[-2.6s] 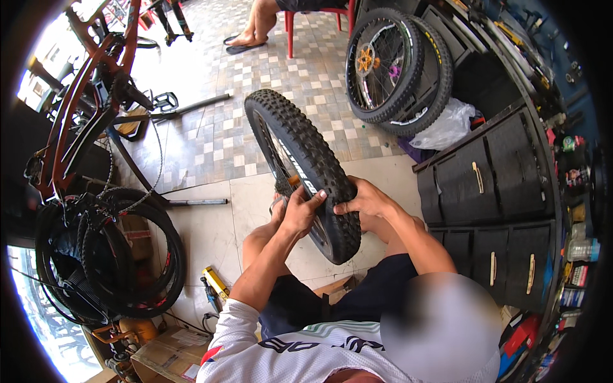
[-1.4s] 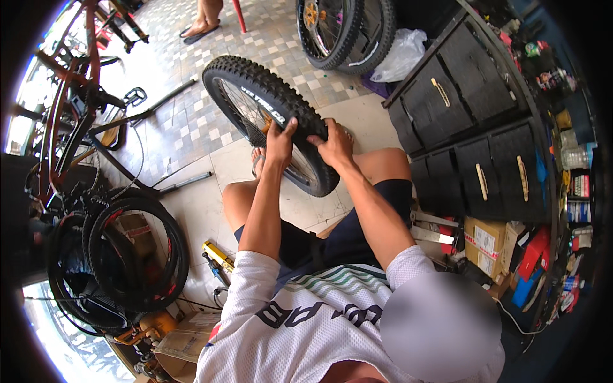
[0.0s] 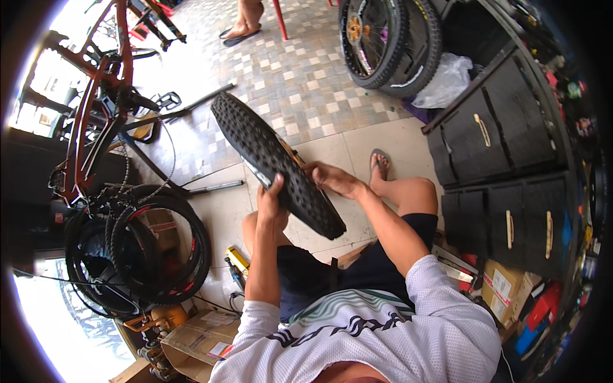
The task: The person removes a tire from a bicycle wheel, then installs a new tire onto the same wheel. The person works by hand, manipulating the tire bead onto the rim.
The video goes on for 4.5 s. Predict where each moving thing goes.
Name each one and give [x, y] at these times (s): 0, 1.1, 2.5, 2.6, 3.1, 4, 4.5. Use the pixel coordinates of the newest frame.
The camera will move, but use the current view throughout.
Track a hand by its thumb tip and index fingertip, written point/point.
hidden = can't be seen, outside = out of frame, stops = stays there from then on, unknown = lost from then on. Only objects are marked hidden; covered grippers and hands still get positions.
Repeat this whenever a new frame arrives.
bicycle wheel with knobby black tire and gold hub: [280, 167] [286, 155] [268, 165] [277, 158] [297, 162] [272, 156] [272, 142]
gray-beige foam tire insert ring: hidden hidden [299, 156] [299, 151] [331, 164] [291, 144] [291, 128]
left hand: [281, 173]/[285, 167] [294, 220]/[297, 210] [245, 194]/[237, 187] [279, 173]/[241, 169] [281, 147]/[254, 126] [246, 121]/[227, 126] [298, 176]/[265, 173]
right hand: [307, 180]/[302, 173] [316, 218]/[306, 224] [331, 152]/[323, 165] [308, 167]/[311, 158] [339, 199]/[344, 192] [300, 167]/[315, 141] [302, 166]/[304, 161]

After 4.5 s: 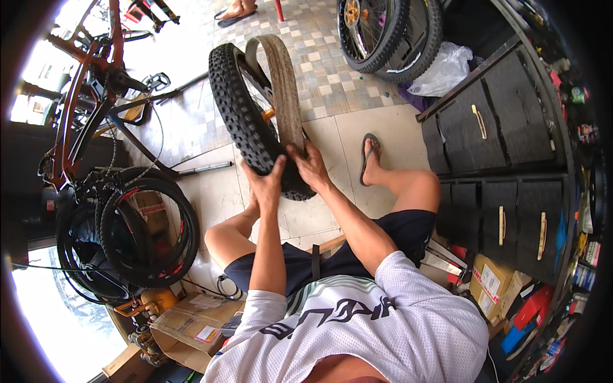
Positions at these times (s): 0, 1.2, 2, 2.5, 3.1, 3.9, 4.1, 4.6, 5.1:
bicycle wheel with knobby black tire and gold hub: [259, 121] [278, 151] [290, 115] [274, 118] [291, 147] [282, 149] [283, 155] [288, 163] [284, 169]
gray-beige foam tire insert ring: [280, 107] [315, 82] [308, 97] [299, 89] [327, 76] [384, 29] outside [175, 84] [77, 248]
left hand: [283, 156]/[251, 153] [281, 189]/[256, 172] [267, 82]/[267, 76] [283, 146]/[276, 137] [317, 184]/[292, 167] [283, 151]/[269, 143] [300, 164]/[276, 150] [322, 173]/[294, 154] [322, 175]/[295, 157]
right hand: [288, 147]/[291, 141] [338, 20]/[335, 28] [333, 163]/[332, 155] [304, 134]/[306, 133] [316, 3]/[325, 18] outside unknown

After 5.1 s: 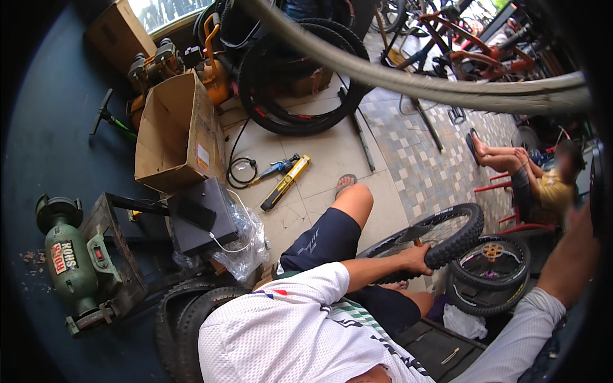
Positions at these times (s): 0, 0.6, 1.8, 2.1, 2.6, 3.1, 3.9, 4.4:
bicycle wheel with knobby black tire and gold hub: [421, 243] [417, 220] [433, 231] [439, 250] [447, 245] [451, 239] [454, 259] [457, 258]
gray-beige foam tire insert ring: [421, 53] [311, 77] [292, 102] stops
left hand: [429, 274]/[428, 248] [432, 250]/[425, 229] [443, 256]/[434, 232] [445, 271]/[440, 247] [454, 243]/[450, 230] [475, 230]/[461, 222] [459, 242]/[480, 221] [458, 242]/[472, 224]

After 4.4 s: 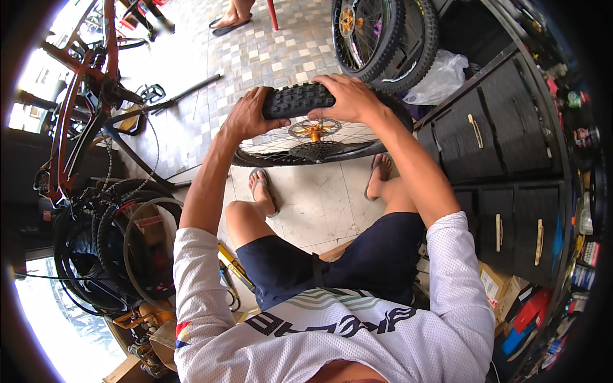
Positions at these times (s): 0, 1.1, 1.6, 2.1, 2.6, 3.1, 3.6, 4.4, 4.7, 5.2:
bicycle wheel with knobby black tire and gold hub: [316, 124] [311, 113] [314, 119] [298, 129] [292, 120] [287, 115] [283, 117] [281, 128] [289, 122] [321, 132]
left hand: [289, 125]/[271, 92] [310, 94]/[287, 93] [309, 105]/[287, 101] [296, 128]/[274, 86] [287, 97]/[264, 97] [282, 88]/[261, 91] [280, 93]/[261, 97] [270, 120]/[248, 119] [236, 132]/[218, 111] [289, 144]/[268, 98]
right hand: [310, 119]/[317, 78] [321, 90]/[337, 77] [322, 103]/[333, 82] [323, 116]/[334, 87] [297, 96]/[315, 81] [293, 86]/[307, 72] [291, 92]/[308, 81] [336, 123]/[338, 78] [352, 117]/[359, 84] [295, 134]/[283, 92]

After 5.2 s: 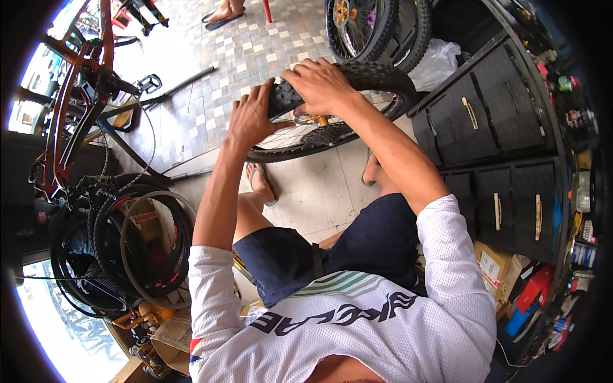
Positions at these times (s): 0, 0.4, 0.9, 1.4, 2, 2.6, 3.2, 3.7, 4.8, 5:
bicycle wheel with knobby black tire and gold hub: [323, 113] [315, 110] [326, 113] [312, 112] [303, 122] [298, 121] [324, 114] [330, 121] [314, 132] [316, 130]
left hand: [291, 126]/[270, 81] [293, 105]/[269, 85] [312, 98]/[287, 97] [294, 111]/[272, 70] [292, 105]/[276, 99] [266, 118]/[247, 104] [301, 123]/[281, 86] [310, 114]/[292, 107] [314, 117]/[288, 109] [312, 119]/[287, 108]
right hand: [298, 115]/[285, 75] [307, 100]/[315, 66] [325, 97]/[334, 73] [338, 101]/[345, 58] [316, 104]/[325, 80] [358, 109]/[362, 76] [332, 113]/[332, 68] [315, 117]/[323, 92] [324, 114]/[333, 91] [332, 118]/[331, 85]

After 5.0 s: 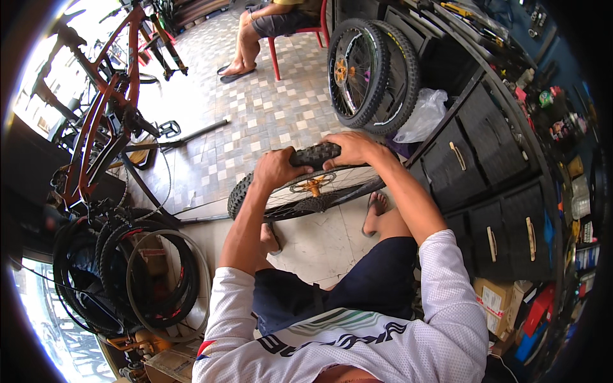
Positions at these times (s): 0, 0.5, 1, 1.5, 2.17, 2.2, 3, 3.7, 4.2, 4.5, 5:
bicycle wheel with knobby black tire and gold hub: [314, 182] [300, 171] [308, 177] [309, 184] [296, 186] [297, 187] [296, 196] [310, 173] [318, 171] [325, 175] [329, 177]
left hand: [311, 172]/[289, 163] [255, 177]/[239, 158] [296, 175]/[276, 154] [302, 175]/[284, 172] [313, 173]/[296, 139] [315, 172]/[298, 142] [303, 185]/[290, 174] [266, 191]/[251, 173] [309, 165]/[288, 150] [321, 161]/[303, 157] [310, 170]/[295, 158]
right hand: [328, 171]/[328, 142] [346, 161]/[351, 127] [320, 168]/[321, 127] [315, 172]/[322, 152] [333, 168]/[333, 134] [332, 169]/[333, 136] [349, 179]/[349, 142] [326, 159]/[323, 125] [316, 160]/[316, 132] [324, 160]/[331, 139] [337, 163]/[332, 128]

